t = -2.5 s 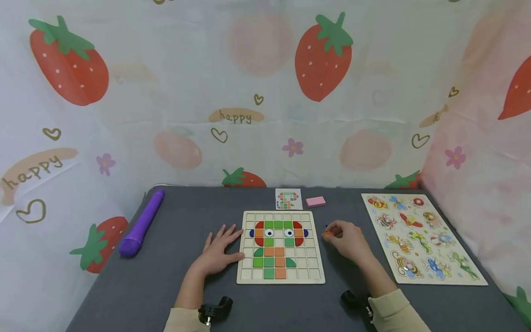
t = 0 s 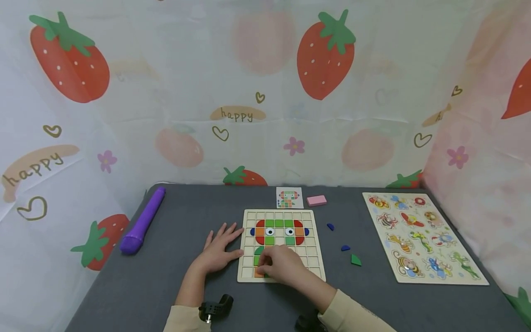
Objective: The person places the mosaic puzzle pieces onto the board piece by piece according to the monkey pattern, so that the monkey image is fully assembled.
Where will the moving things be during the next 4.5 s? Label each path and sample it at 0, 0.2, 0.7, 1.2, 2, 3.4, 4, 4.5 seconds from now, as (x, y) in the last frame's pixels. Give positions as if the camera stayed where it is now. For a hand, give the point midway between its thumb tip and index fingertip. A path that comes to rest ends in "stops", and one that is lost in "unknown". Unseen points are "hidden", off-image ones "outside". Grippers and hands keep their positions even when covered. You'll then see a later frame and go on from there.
green quarter-circle tile: (356, 260) (356, 260) (356, 260) (356, 260) hidden hidden hidden (286, 247)
right hand: (256, 263) (258, 262) (264, 252) (291, 240) (334, 244) (316, 237) (296, 238) (279, 239)

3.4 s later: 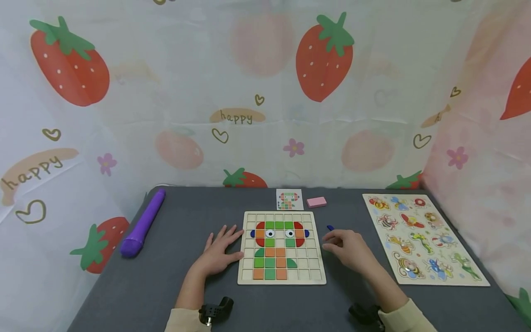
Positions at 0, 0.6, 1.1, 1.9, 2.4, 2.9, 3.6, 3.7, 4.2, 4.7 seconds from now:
green quarter-circle tile: hidden hidden (286, 249) (254, 264) (247, 273) stops
right hand: (316, 239) (296, 240) (279, 240) (252, 256) (245, 264) (251, 257) (276, 243) (281, 241) (305, 238) (327, 238)

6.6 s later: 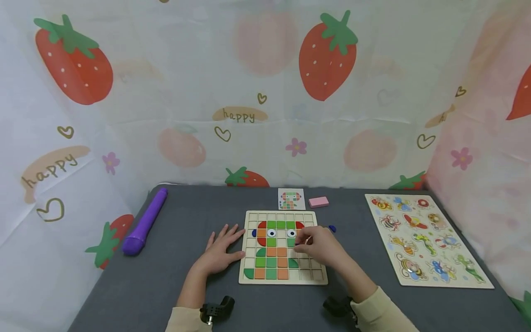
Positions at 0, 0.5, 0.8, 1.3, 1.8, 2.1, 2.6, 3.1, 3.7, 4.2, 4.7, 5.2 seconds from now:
blue semicircle tile: hidden (267, 261) (252, 262) (247, 262) stops
blue semicircle tile: (333, 228) (333, 228) (333, 228) (333, 228) (333, 228) (333, 228) (332, 227) (331, 226) (325, 226) (300, 232) (271, 239) (252, 251)
right hand: (290, 242) (262, 250) (249, 250) (245, 252) (264, 234) (286, 229) (318, 218) (323, 221) (316, 222) (299, 221) (268, 231) (249, 240)

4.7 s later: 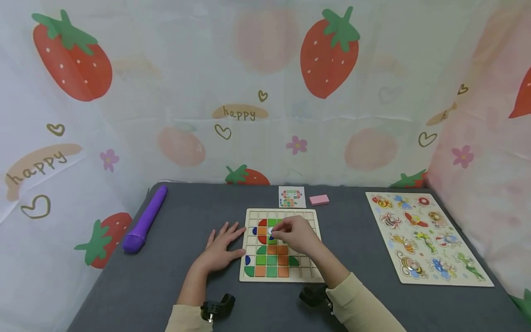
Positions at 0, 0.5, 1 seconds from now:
blue semicircle tile: (272, 237) (252, 249) (248, 251)
right hand: (268, 229) (250, 239) (245, 242)

